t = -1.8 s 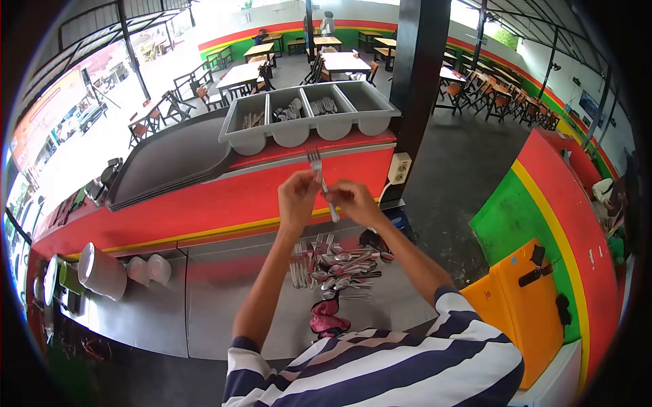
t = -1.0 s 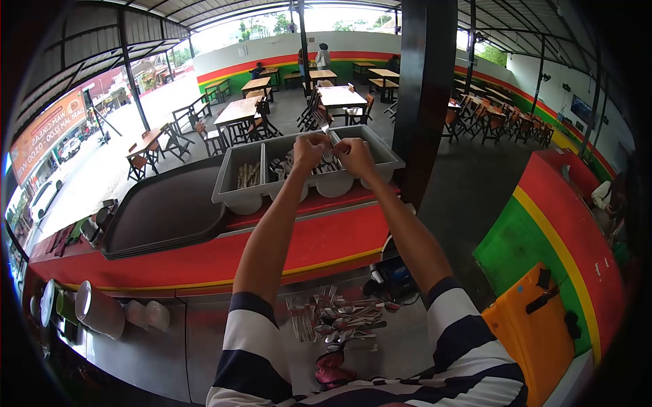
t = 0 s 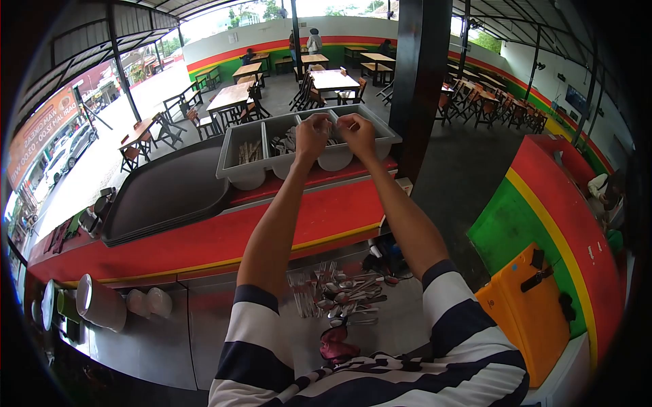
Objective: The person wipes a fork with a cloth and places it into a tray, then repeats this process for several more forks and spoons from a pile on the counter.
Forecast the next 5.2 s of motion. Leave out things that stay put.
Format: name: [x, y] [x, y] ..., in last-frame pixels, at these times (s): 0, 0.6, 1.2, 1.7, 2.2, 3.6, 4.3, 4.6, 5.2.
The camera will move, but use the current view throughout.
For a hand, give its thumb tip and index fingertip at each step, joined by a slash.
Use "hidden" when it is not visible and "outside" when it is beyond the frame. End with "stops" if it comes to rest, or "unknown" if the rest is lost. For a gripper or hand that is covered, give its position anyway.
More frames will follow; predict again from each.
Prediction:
pink and black cloth: [337, 344] [337, 344] [339, 351] [349, 343] [350, 341] [357, 333] [362, 341] [369, 325] [373, 366]
metal fork: hidden [296, 300] [299, 300] [302, 310] [307, 326] [370, 352] [375, 366] [383, 372] [372, 368]
left hand: [326, 121]/[327, 116] [323, 347]/[325, 343] [303, 311]/[297, 314] [306, 327]/[303, 331] [310, 343]/[309, 347] [370, 359]/[366, 368] [377, 371]/[378, 375] [386, 384]/[388, 388] [380, 374]/[389, 373]
right hand: [338, 123]/[340, 120] [362, 350]/[362, 343] [345, 363]/[334, 350] [351, 350]/[347, 334] [352, 347]/[348, 333] [355, 328]/[353, 328] [356, 339]/[361, 340] [364, 323]/[366, 324] [374, 368]/[371, 367]

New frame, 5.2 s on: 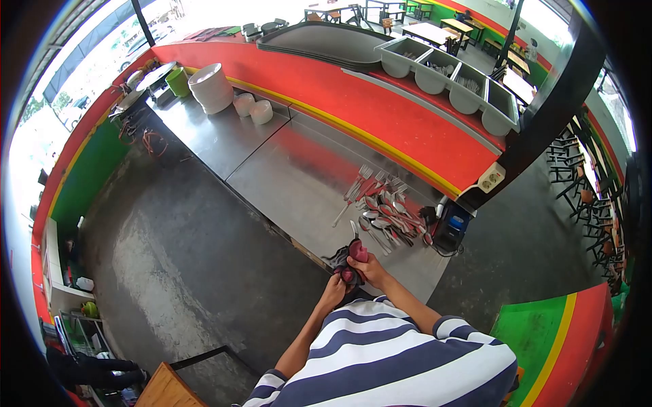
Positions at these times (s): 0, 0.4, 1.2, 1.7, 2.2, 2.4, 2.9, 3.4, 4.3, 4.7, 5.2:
pink and black cloth: [349, 261] [368, 249] [369, 230] [377, 227] [385, 223] [374, 236] [381, 230] [386, 229] [354, 235] stops
metal fork: [348, 254] [357, 267] [357, 242] [364, 230] [369, 213] [370, 219] [374, 236] [367, 230] [351, 188] [416, 133] [471, 75]
left hand: [346, 275]/[352, 281] [353, 274]/[354, 282] [355, 250]/[354, 243] [355, 238]/[357, 232] [360, 233]/[361, 239] [370, 241]/[367, 254] [371, 235]/[369, 249] [357, 235]/[352, 249] [344, 192]/[345, 206] [402, 147]/[399, 150] [471, 75]/[466, 75]
right hand: [349, 259]/[348, 259] [366, 241]/[366, 241] [373, 215]/[371, 216] [386, 210]/[385, 211] [397, 212]/[393, 212] [380, 221]/[379, 223] [389, 215]/[386, 219] [385, 213]/[387, 220] [354, 192]/[356, 191] [408, 140]/[408, 142] [473, 69]/[475, 70]

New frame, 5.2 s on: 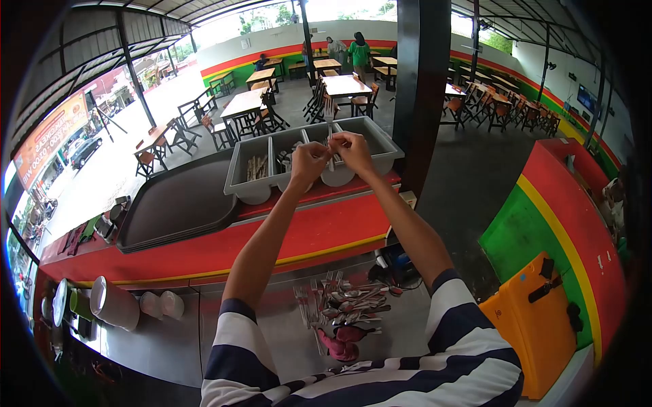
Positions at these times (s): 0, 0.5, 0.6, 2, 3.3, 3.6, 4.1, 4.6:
pink and black cloth: [341, 343] [341, 343] [341, 343] [334, 343] [351, 327] [360, 319] [383, 292] [354, 344]
metal fork: [316, 337] [316, 337] [316, 337] [318, 336] [355, 342] [361, 340] [369, 336] [349, 337]
left hand: [333, 150]/[327, 153] [329, 155]/[324, 153] [328, 156]/[324, 152] [323, 349]/[319, 351] [357, 355]/[357, 356] [363, 355]/[362, 357] [367, 359]/[367, 361] [352, 351]/[352, 350]
right hand: [329, 140]/[331, 138] [327, 148]/[331, 146] [327, 149]/[332, 147] [347, 348]/[340, 337] [354, 325]/[351, 323] [360, 319]/[359, 316] [380, 295]/[382, 293] [358, 349]/[354, 342]

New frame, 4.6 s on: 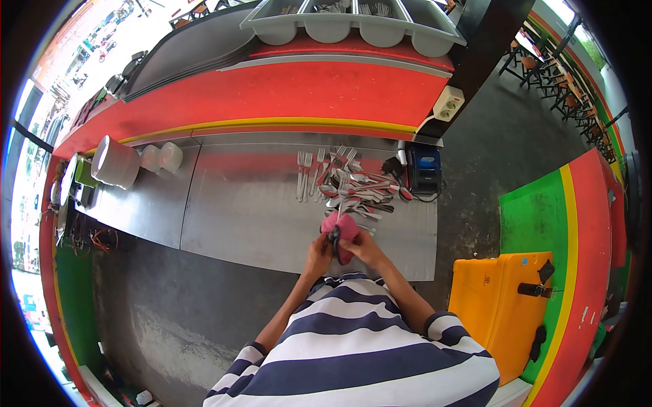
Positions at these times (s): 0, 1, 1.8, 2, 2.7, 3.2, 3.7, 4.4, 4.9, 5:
pink and black cloth: [340, 234] [379, 210] [351, 228] [353, 226] [373, 221] [352, 232] [355, 227] [369, 223] [370, 231] [356, 233]
metal fork: [337, 224] [360, 240] [355, 219] [354, 222] [355, 244] [337, 231] [355, 231] [347, 248] [334, 231] [346, 210]
left hand: [334, 241]/[335, 240] [350, 260]/[347, 264] [346, 247]/[350, 256] [347, 252]/[350, 259] [339, 262]/[341, 267] [335, 251]/[340, 256] [344, 256]/[346, 263] [330, 264]/[335, 267] [328, 248]/[332, 256] [339, 239]/[344, 248]
right hand: [341, 241]/[339, 230] [373, 209]/[378, 205] [349, 235]/[351, 221] [349, 230]/[351, 223] [381, 214]/[379, 208] [356, 233]/[353, 227] [355, 224]/[353, 219] [375, 215]/[370, 212] [364, 231]/[368, 227] [356, 233]/[365, 221]

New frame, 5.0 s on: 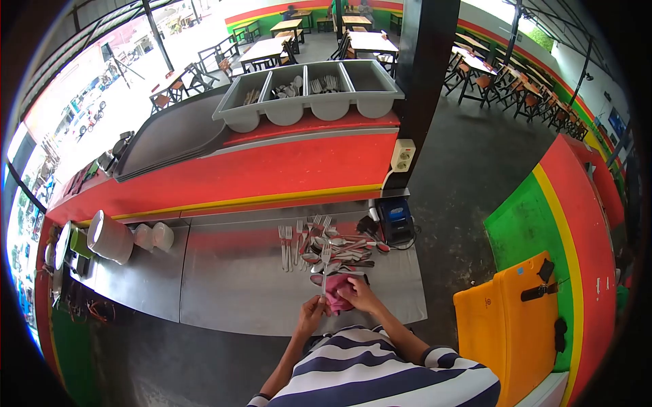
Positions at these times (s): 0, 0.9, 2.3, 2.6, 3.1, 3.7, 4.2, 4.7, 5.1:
pink and black cloth: [340, 291] [340, 292] [340, 292] [340, 292] [328, 292] [311, 274] [289, 283] [326, 293] [336, 286]
metal fork: [325, 272] [338, 146] [317, 87] hidden hidden hidden hidden hidden hidden
metal fork: [283, 248] [283, 248] [283, 248] [283, 248] [283, 248] [283, 251] [280, 276] [310, 294] [339, 310]
left hand: [324, 298]/[330, 305] [339, 180]/[339, 179] [312, 82]/[310, 80] [317, 201]/[314, 199] [288, 282]/[283, 281] [286, 265]/[284, 271] [292, 291]/[290, 289] [332, 311]/[333, 314] [342, 313]/[343, 319]
right hand: [340, 291]/[347, 279] [337, 164]/[334, 166] [322, 79]/[323, 77] [327, 179]/[328, 175] [329, 302]/[326, 281] [317, 276]/[321, 268] [288, 283]/[294, 274] [324, 291]/[326, 285] [334, 284]/[339, 275]

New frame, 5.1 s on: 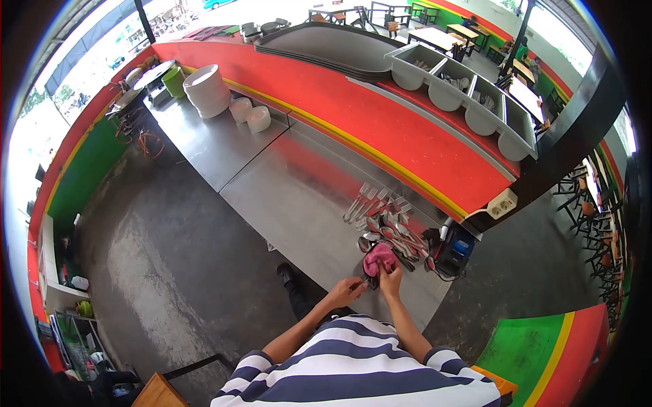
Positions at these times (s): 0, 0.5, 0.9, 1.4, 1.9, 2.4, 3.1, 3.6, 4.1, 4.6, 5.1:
pink and black cloth: [378, 261] [390, 252] [397, 244] [340, 274] [372, 255] [391, 245] [381, 256] [350, 270] [353, 268] [365, 262] [383, 253]
metal fork: [365, 282] [365, 279] [353, 266] [356, 273] [359, 280] [350, 268] [337, 251] [337, 261] [338, 271] [339, 281] hidden
left hand: [366, 285]/[361, 291] [360, 290]/[356, 296] [344, 280]/[342, 288] [334, 284]/[339, 283] [353, 287]/[352, 295] [336, 281]/[337, 290] [326, 272]/[330, 284] [336, 276]/[333, 288] [337, 282]/[339, 286] [331, 290]/[332, 293] [327, 289]/[328, 292]
right hand: [378, 259]/[386, 255] [389, 250]/[403, 249] [398, 240]/[407, 238] [343, 276]/[348, 258] [375, 259]/[385, 245] [392, 243]/[406, 242] [390, 250]/[391, 243] [349, 264]/[350, 259] [349, 265]/[362, 256] [366, 254]/[380, 253] [389, 246]/[406, 244]

